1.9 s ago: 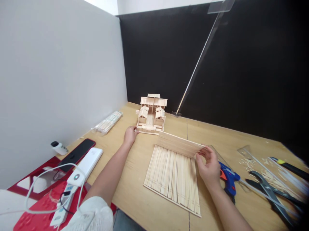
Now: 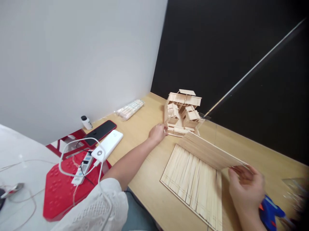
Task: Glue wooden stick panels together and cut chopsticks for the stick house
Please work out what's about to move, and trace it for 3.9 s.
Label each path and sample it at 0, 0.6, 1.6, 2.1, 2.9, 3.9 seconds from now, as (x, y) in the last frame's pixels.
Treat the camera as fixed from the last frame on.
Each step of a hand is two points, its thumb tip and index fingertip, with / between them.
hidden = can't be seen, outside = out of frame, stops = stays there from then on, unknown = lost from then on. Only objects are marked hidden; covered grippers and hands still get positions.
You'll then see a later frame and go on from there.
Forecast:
left hand: (167, 134)/(166, 130) (168, 134)/(166, 131) (155, 123)/(153, 121) (172, 137)/(173, 133) (172, 136)/(171, 130) (170, 135)/(171, 130)

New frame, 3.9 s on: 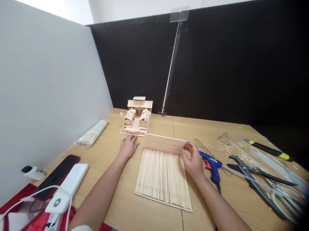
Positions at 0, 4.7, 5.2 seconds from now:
left hand: (138, 143)/(137, 138) (132, 205)/(127, 218) (134, 130)/(130, 125)

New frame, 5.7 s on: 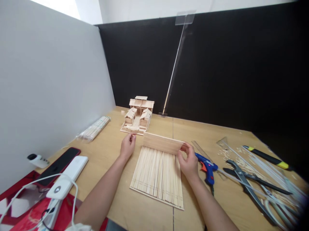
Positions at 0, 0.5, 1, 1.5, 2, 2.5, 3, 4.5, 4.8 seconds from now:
left hand: (134, 136)/(135, 135) (142, 142)/(144, 136) (147, 140)/(147, 138) (147, 140)/(146, 136) (147, 140)/(146, 134) (146, 140)/(146, 135) (146, 140)/(145, 137) (148, 144)/(145, 144) (147, 144)/(145, 145)
right hand: (179, 152)/(183, 144) (179, 152)/(182, 143) (179, 152)/(182, 143) (179, 152)/(183, 143) (179, 152)/(183, 142) (179, 149)/(178, 140) (176, 150)/(176, 147) (184, 155)/(183, 145) (182, 155)/(177, 149)

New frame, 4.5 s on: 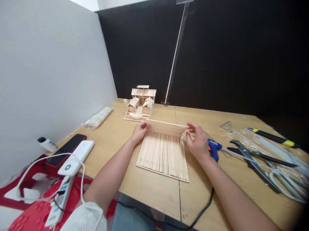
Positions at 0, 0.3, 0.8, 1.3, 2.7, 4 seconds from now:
left hand: (152, 126)/(150, 127) (152, 126)/(149, 128) (152, 126)/(151, 125) (151, 126)/(151, 125) (150, 130)/(151, 126) (150, 133)/(148, 123)
right hand: (189, 133)/(187, 124) (186, 133)/(181, 128) (186, 135)/(177, 129) (183, 137)/(176, 130) (190, 132)/(186, 129) (181, 137)/(181, 128)

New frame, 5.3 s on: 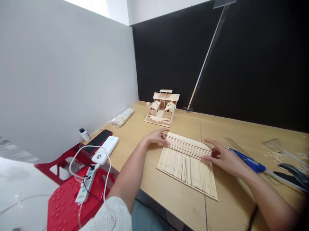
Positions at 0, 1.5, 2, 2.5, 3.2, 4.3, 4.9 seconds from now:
plastic pack of chopsticks: (123, 117) (123, 117) (125, 117) (138, 115) (146, 136) (151, 137) (153, 144)
left hand: (170, 146)/(170, 131) (162, 123)/(161, 128) (132, 116)/(127, 115) (137, 111)/(138, 115) (152, 138)/(143, 130) (149, 125)/(152, 125) (163, 150)/(147, 128)
right hand: (204, 156)/(204, 142) (199, 152)/(196, 150) unknown

